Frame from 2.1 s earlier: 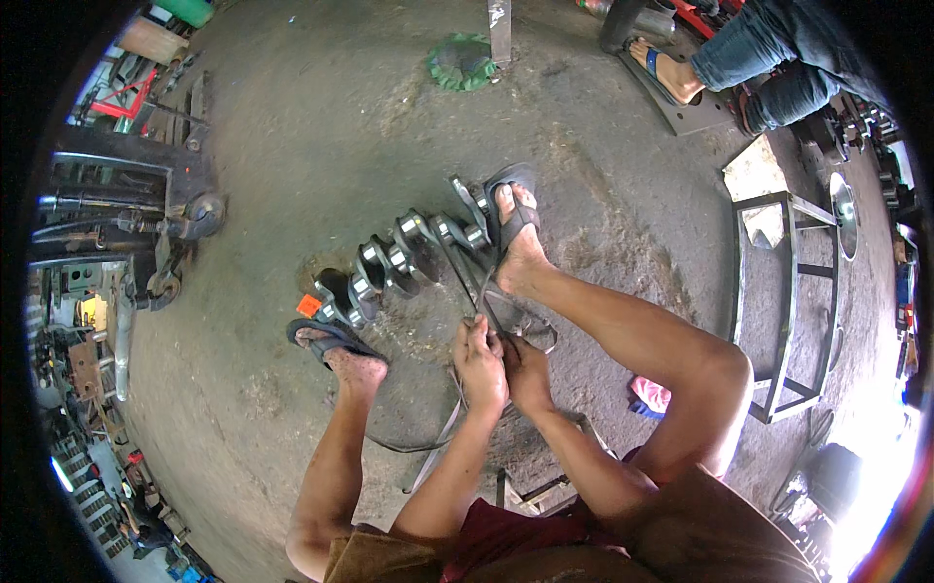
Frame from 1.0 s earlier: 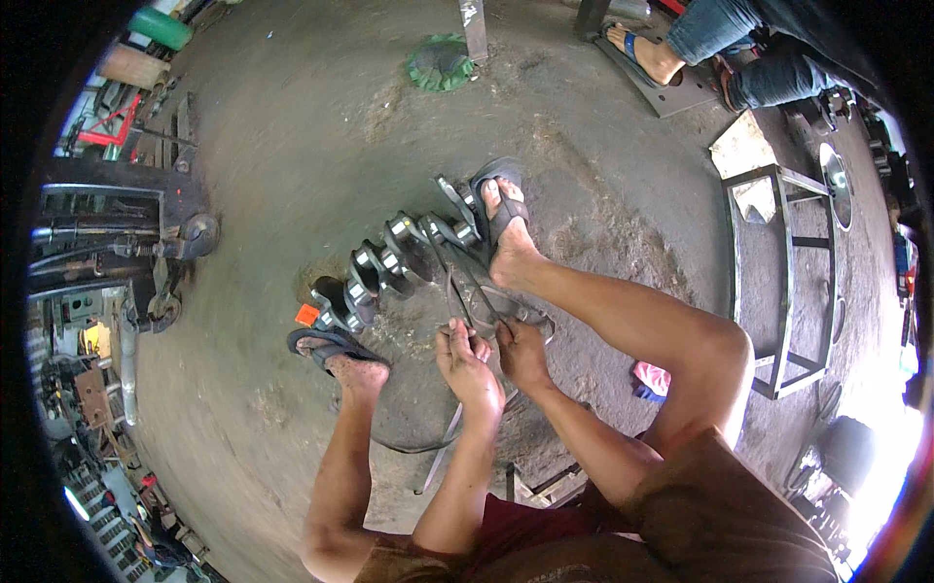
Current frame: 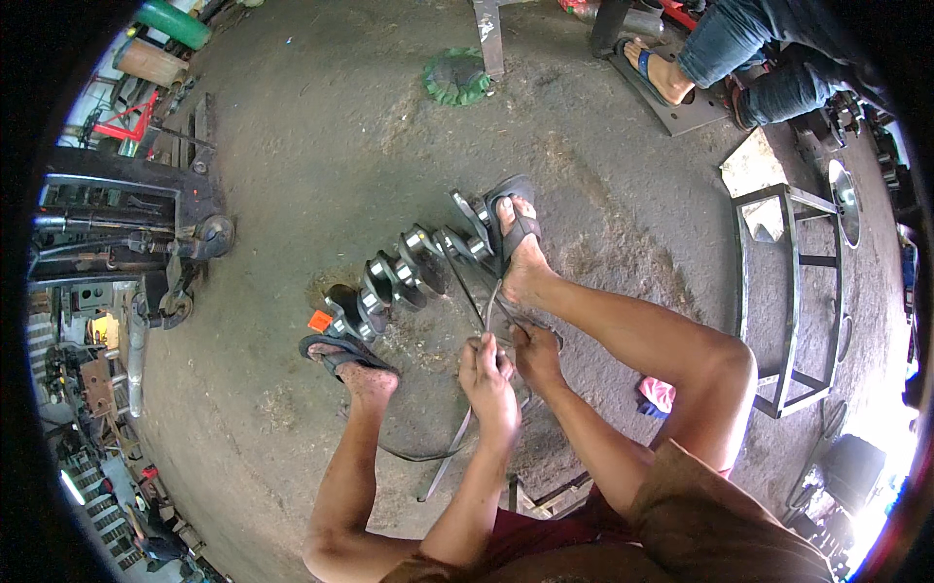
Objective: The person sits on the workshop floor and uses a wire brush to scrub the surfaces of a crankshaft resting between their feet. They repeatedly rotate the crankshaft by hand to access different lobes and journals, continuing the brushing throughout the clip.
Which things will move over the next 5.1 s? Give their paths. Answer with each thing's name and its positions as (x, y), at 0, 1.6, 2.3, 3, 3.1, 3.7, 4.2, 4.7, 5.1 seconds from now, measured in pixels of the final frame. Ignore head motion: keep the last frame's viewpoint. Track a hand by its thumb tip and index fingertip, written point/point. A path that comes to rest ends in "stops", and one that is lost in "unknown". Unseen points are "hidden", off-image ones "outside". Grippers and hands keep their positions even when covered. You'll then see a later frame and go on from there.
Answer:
long gray abrasive strip: (461, 280) (523, 338) (475, 289) (457, 280) (464, 286) (511, 335) (463, 288) (480, 294) (458, 278)
left hand: (487, 341)/(489, 352) (462, 250)/(474, 265) (516, 313)/(523, 327) (519, 323)/(521, 325) (532, 342)/(530, 339) (468, 257)/(478, 272) (498, 368)/(509, 369) (469, 298)/(478, 300) (407, 288)/(428, 305)
right hand: (513, 328)/(509, 329) (584, 420)/(579, 414) (531, 348)/(527, 341) (504, 308)/(506, 308) (508, 318)/(509, 318) (565, 407)/(561, 408) (504, 320)/(503, 331) (550, 396)/(546, 390) (509, 334)/(509, 335)

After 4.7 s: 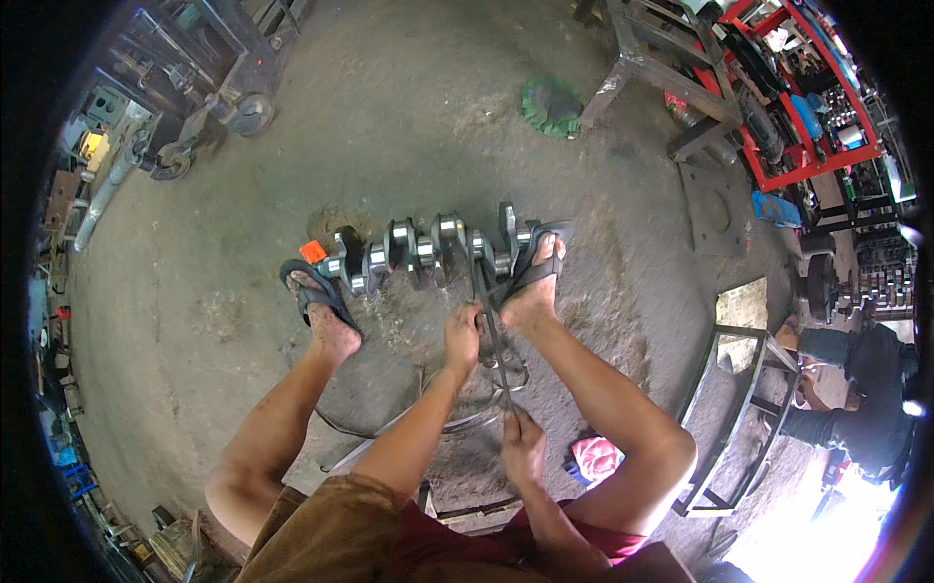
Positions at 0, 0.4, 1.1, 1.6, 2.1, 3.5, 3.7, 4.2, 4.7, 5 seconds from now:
steel crankshaft: (423, 249) (423, 249) (423, 249) (423, 249) (423, 249) (423, 249) (423, 249) (424, 250) (414, 287) (419, 314)
long gray abrasive strip: (486, 303) (489, 280) (487, 291) (488, 299) (491, 292) (488, 306) (487, 306) (487, 302) (480, 351) (497, 361)
left hand: (472, 302)/(478, 308) (470, 268)/(479, 293) (499, 316)/(503, 326) (514, 355)/(515, 375) (513, 330)/(516, 349) (505, 391)/(507, 377) (464, 371)/(451, 349) (423, 279)/(413, 274) (404, 315)/(392, 315) (413, 349)/(403, 353)
right hand: (510, 420)/(506, 414) (494, 350)/(490, 351) (513, 402)/(508, 398) (493, 322)/(490, 320) (515, 378)/(507, 372) (507, 353)/(499, 368) (495, 356)/(490, 369) (492, 360)/(489, 383) (493, 404)/(487, 417) (517, 407)/(515, 427)

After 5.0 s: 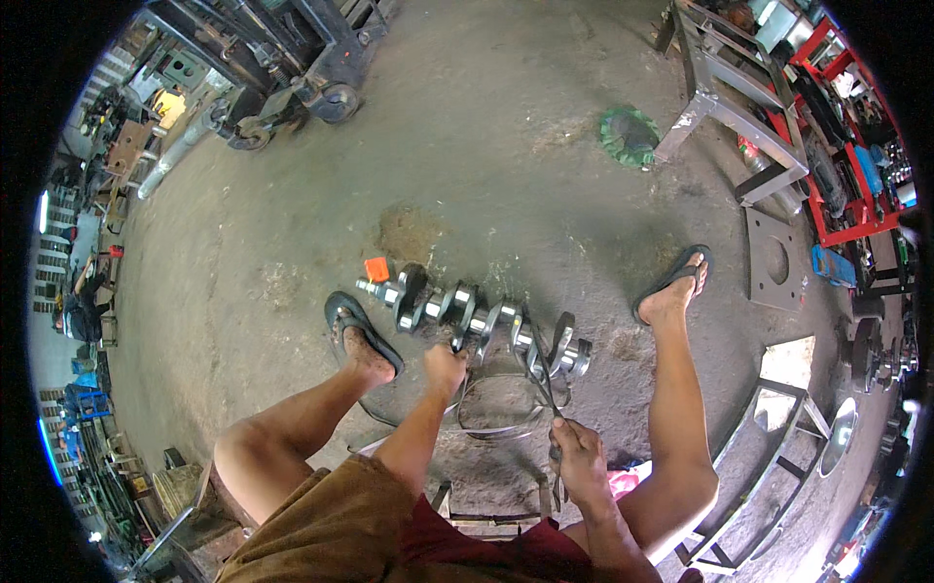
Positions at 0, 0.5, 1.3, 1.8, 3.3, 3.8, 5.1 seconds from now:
steel crankshaft: (476, 319) (485, 321) (503, 229) (505, 229) (507, 281) stops
long gray abrasive strip: (543, 376) (560, 351) (550, 290) (581, 291) (548, 349) (555, 359) (551, 340)
left hand: (464, 353)/(454, 354) (473, 347)/(454, 347) (502, 192)/(499, 197) (502, 192)/(496, 194) (514, 413)/(521, 372) (541, 438)/(554, 429) (537, 366)/(537, 374)
right hand: (553, 424)/(547, 443) (569, 385)/(562, 409) (538, 344)/(537, 363) (600, 344)/(596, 365) (547, 387)/(535, 397) (557, 396)/(543, 401) (555, 441)/(546, 437)

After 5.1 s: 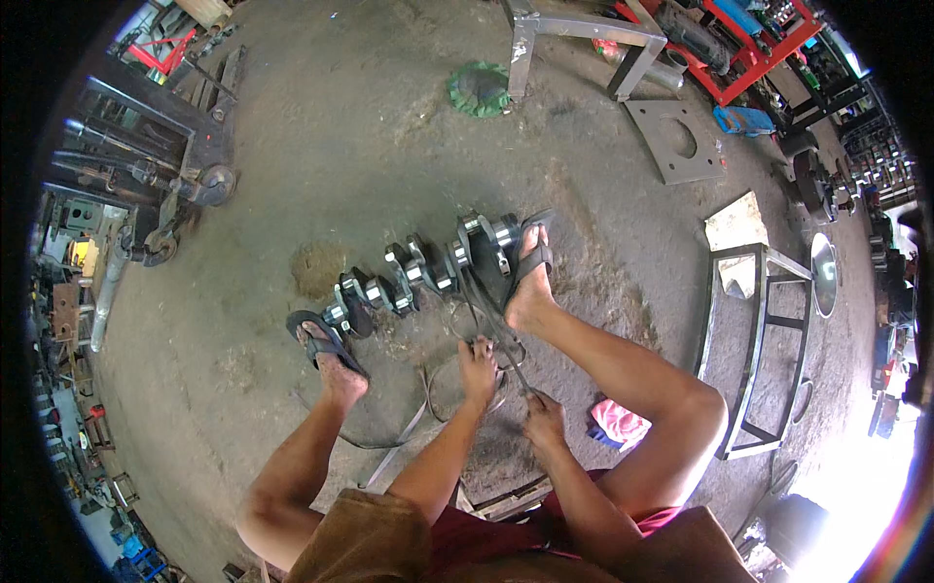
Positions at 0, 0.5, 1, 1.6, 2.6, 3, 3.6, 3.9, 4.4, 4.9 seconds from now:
long gray abrasive strip: (480, 306) (475, 335) (480, 314) (481, 334) (474, 325) (479, 320) (482, 320) (480, 323) (503, 329) (483, 329)
left hand: (478, 335)/(482, 344) (472, 414)/(476, 429) (489, 363)/(494, 369) (489, 421)/(493, 432) (457, 398)/(467, 404) (493, 373)/(497, 376) (478, 386)/(482, 400) (497, 392)/(502, 407) (472, 280)/(472, 294) (494, 404)/(502, 418)
right hand: (528, 397)/(520, 397) (481, 315)/(480, 319) (520, 387)/(515, 385) (487, 318)/(488, 324) (482, 329)/(484, 332) (519, 377)/(516, 377) (487, 333)/(490, 336) (511, 350)/(511, 350) (549, 414)/(548, 416) (506, 329)/(506, 332)

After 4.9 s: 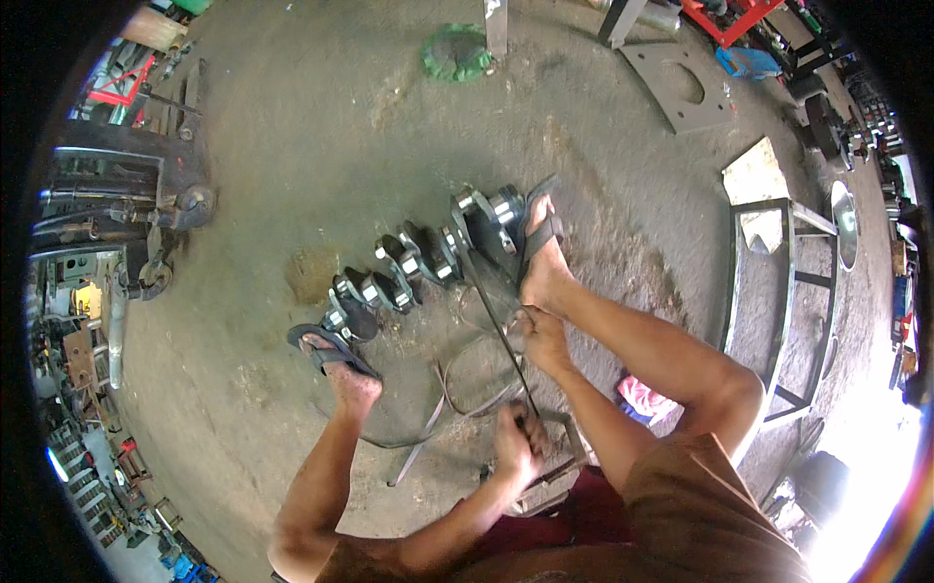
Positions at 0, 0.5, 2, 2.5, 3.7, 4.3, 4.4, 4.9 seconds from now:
long gray abrasive strip: (493, 318) (518, 299) (499, 303) (499, 288) (511, 307) (581, 494) (611, 500) (616, 477)
left hand: (513, 401)/(522, 415) (484, 289)/(490, 298) (483, 400)/(500, 413) (523, 331)/(533, 337) (502, 330)/(508, 331) (550, 481)/(549, 466) (529, 491)/(531, 479) (359, 493)/(360, 479)
right hand: (519, 313)/(520, 315) (578, 372)/(578, 375) (507, 303)/(508, 307) (558, 380)/(555, 382) (563, 392)/(564, 393) (608, 533)/(607, 506) (712, 533)/(711, 510) (838, 413)/(845, 395)

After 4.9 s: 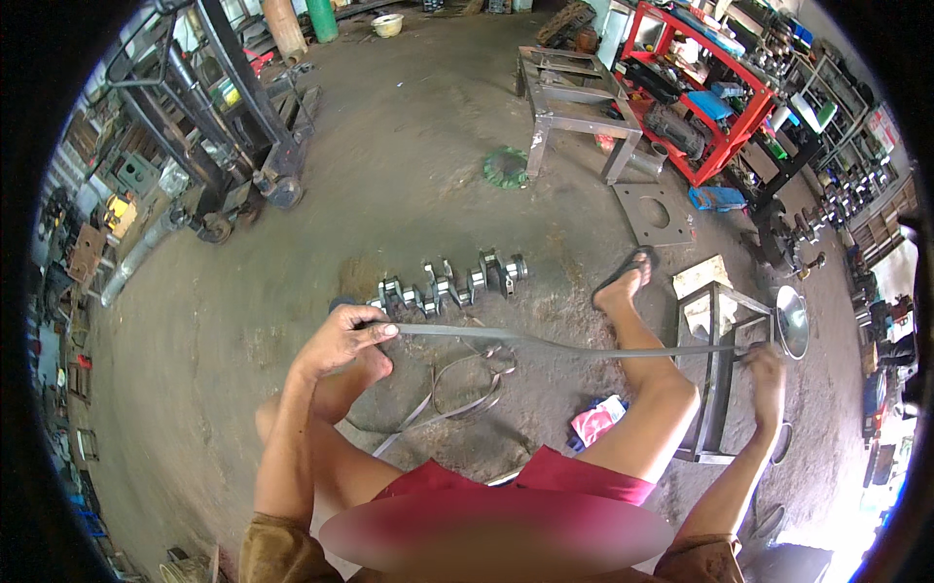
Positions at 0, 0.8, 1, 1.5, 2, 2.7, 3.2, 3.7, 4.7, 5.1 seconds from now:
long gray abrasive strip: (562, 348) (532, 266) (518, 295) (520, 302) (535, 306) (513, 334) (517, 338) (518, 307) (537, 350) (521, 313)
left hand: (398, 335)/(398, 336) (511, 246)/(501, 244) (495, 253)/(487, 250) (496, 255)/(486, 251) (511, 290)/(515, 283) (509, 296)/(509, 295) (501, 286)/(494, 289) (551, 296)/(553, 307) (517, 271)/(520, 293) (544, 332)/(549, 356)
right hand: (743, 366)/(748, 359) (544, 288)/(552, 295) (522, 300)/(529, 308) (521, 341)/(523, 349) (537, 348)/(538, 351) (507, 368)/(506, 372) (515, 378)/(509, 380) (505, 337)/(502, 345) (549, 418)/(540, 420) (515, 332)/(511, 334)

